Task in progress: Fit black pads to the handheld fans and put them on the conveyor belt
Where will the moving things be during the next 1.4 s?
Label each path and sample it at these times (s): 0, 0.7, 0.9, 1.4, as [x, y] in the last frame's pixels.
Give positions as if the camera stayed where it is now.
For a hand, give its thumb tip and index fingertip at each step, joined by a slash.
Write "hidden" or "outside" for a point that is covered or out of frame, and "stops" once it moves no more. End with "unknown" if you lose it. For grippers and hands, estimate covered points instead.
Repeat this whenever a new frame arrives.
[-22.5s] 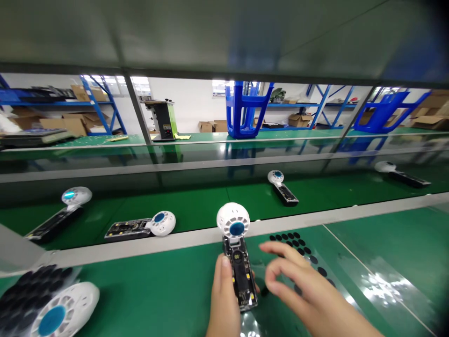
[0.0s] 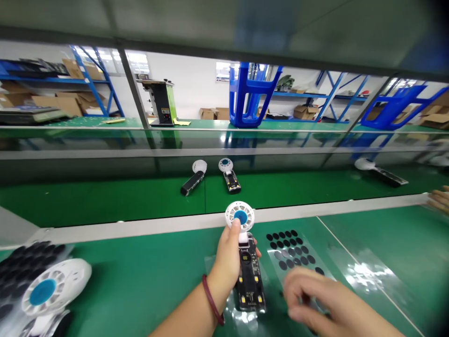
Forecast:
left hand: [236, 218]/[252, 235] [240, 220]/[248, 223] stops

